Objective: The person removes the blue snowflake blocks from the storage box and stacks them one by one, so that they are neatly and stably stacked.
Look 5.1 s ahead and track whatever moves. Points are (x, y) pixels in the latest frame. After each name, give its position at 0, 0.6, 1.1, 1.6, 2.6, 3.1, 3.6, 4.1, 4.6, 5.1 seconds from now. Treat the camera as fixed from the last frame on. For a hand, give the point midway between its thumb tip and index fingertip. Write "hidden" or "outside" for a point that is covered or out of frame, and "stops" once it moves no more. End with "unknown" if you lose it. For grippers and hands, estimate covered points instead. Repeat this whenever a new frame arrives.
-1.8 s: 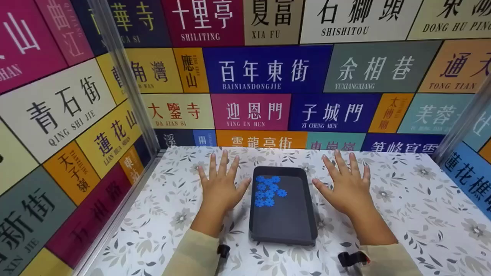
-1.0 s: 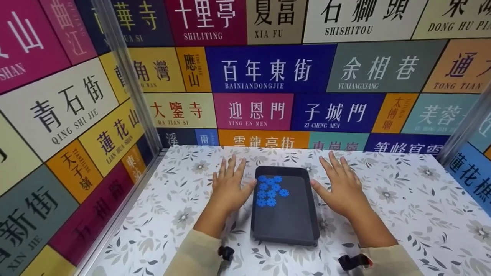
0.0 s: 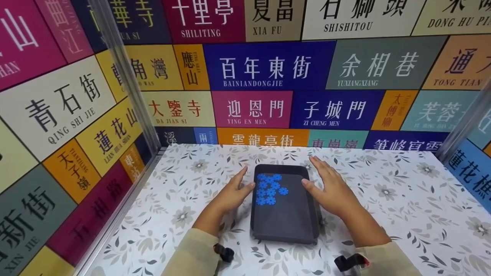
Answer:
blue snowflake block: (283, 191) (283, 191) (283, 191) (283, 191) (283, 191) (283, 191) (282, 191) (282, 190) (281, 186) (280, 175)
left hand: (255, 171) (258, 176) (261, 181) (260, 184) stops
right hand: (311, 165) (301, 164) (295, 164) (290, 169) (287, 177) (287, 183) (286, 188) (287, 187) (285, 179) (286, 167)

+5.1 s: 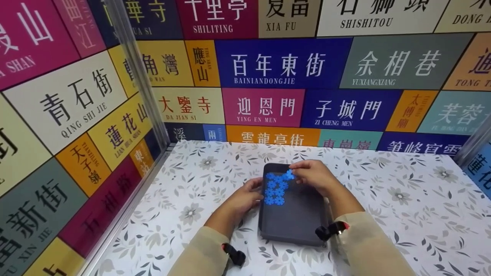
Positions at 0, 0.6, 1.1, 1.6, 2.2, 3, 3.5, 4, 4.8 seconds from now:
blue snowflake block: (290, 175) (321, 174) (336, 179) (340, 185) stops
right hand: (296, 167) (326, 165) (341, 171) (346, 177) (348, 182) (350, 182) (350, 182) (338, 169) (301, 163)

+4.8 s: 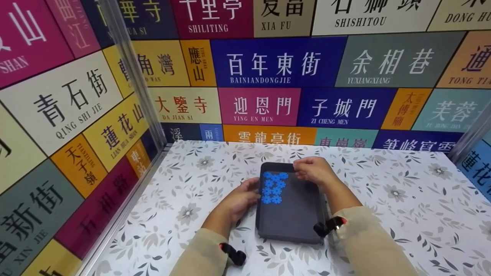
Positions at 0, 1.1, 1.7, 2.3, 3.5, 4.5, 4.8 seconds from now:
blue snowflake block: (283, 176) (283, 176) (282, 176) (284, 176) (284, 166) (334, 178) (337, 182)
right hand: (298, 161) (290, 167) (289, 171) (290, 172) (293, 159) (341, 171) (345, 175)

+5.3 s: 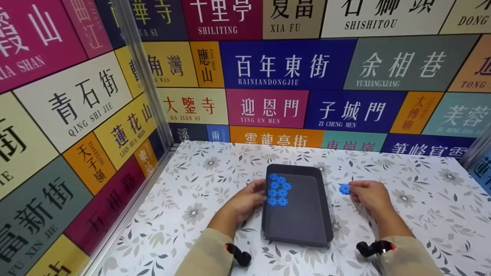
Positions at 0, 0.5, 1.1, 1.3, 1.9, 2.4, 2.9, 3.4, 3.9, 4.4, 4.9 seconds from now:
right hand: (353, 182) (353, 183) (353, 184) (353, 184) (353, 183) (348, 172) (335, 165) (317, 159) (302, 156) (296, 162) (292, 170)

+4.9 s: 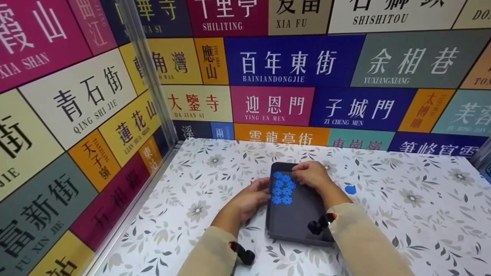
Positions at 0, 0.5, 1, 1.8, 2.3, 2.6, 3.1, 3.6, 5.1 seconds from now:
blue snowflake block: (292, 186) (292, 186) (291, 185) (292, 184) (293, 181) (291, 168) (302, 171) (334, 175) (351, 188)
right hand: (297, 168) (295, 177) (297, 180) (297, 181) (298, 173) (298, 162) (311, 162) (340, 166) (360, 180)

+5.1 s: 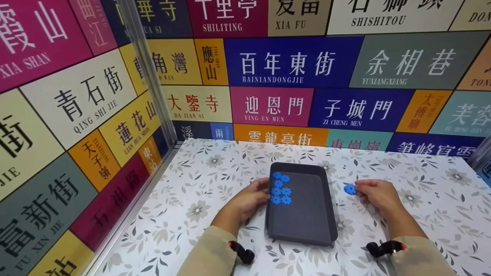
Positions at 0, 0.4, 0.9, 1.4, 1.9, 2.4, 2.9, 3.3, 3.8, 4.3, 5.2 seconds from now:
right hand: (358, 180) (359, 181) (358, 182) (358, 182) (359, 179) (353, 171) (340, 165) (323, 159) (301, 157) (294, 161) (290, 191)

